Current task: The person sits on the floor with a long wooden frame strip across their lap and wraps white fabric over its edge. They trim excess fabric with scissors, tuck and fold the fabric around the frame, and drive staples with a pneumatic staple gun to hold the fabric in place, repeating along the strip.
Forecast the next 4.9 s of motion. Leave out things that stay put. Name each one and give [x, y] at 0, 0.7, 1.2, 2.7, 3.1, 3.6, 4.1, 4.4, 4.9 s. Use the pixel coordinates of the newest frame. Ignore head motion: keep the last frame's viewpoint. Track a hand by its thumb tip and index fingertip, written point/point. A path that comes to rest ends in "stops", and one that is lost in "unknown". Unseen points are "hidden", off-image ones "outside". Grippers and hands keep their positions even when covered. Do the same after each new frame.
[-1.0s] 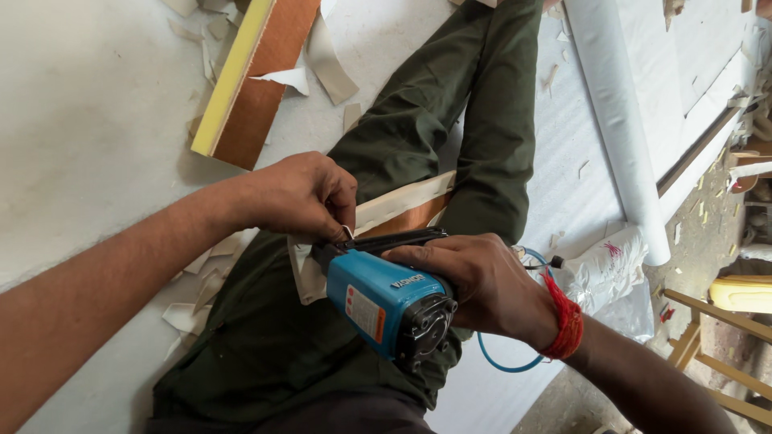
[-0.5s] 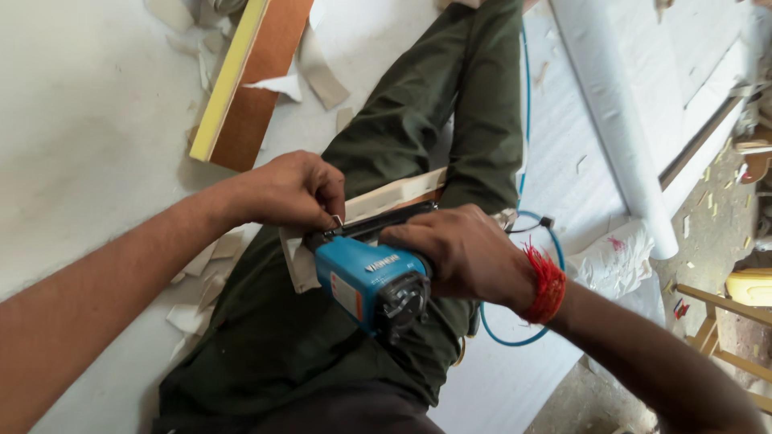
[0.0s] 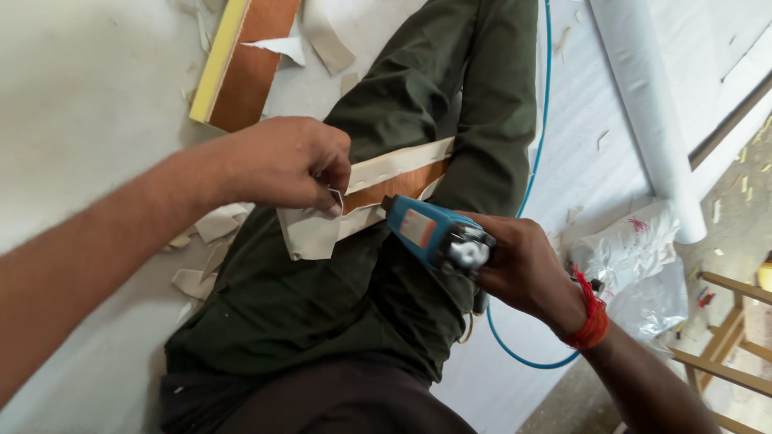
blue pneumatic staple gun: [437, 239] [475, 179] [477, 175] [477, 175] [477, 175] [477, 175] [477, 175] [472, 172] [450, 214]
wooden strip wrapped in white fabric: [367, 193] [359, 193] [355, 184] [351, 182] [351, 179] [351, 180] [357, 185] [361, 184] [368, 178]
left hand: [333, 218]/[332, 197] [323, 203]/[320, 195] [323, 201]/[318, 187] [302, 238]/[299, 230] [306, 234]/[300, 232] [294, 231]/[329, 227] [318, 219]/[343, 215] [324, 217]/[346, 213] [333, 221]/[356, 223]
right hand: [446, 270]/[438, 221] [463, 209]/[480, 188] [309, 251]/[323, 233] [323, 248]/[349, 246] [314, 229]/[322, 258] [333, 225]/[328, 245] [476, 193]/[504, 173] [474, 198]/[507, 155] [449, 284]/[447, 251]

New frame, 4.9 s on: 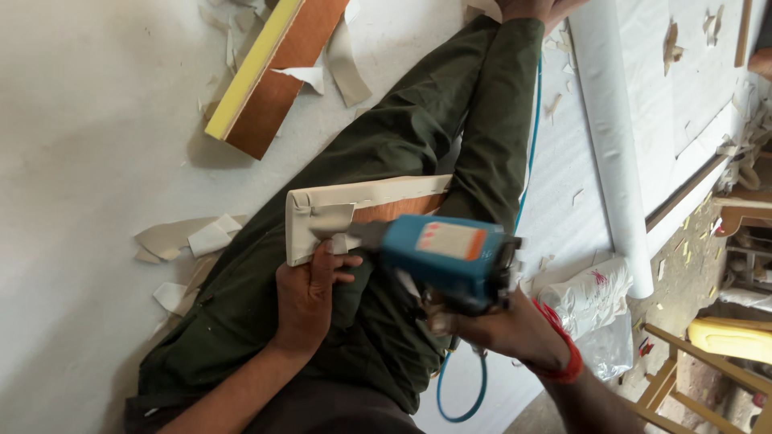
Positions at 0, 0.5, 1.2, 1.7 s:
blue pneumatic staple gun: [440, 257] [384, 282] [391, 286] [406, 264]
left hand: [328, 248]/[347, 250] [329, 251]/[341, 267] [324, 261]/[324, 239] [327, 240]/[361, 203]
right hand: [433, 324]/[433, 291] [418, 315]/[383, 249] [428, 305]/[396, 249] [428, 295]/[412, 255]

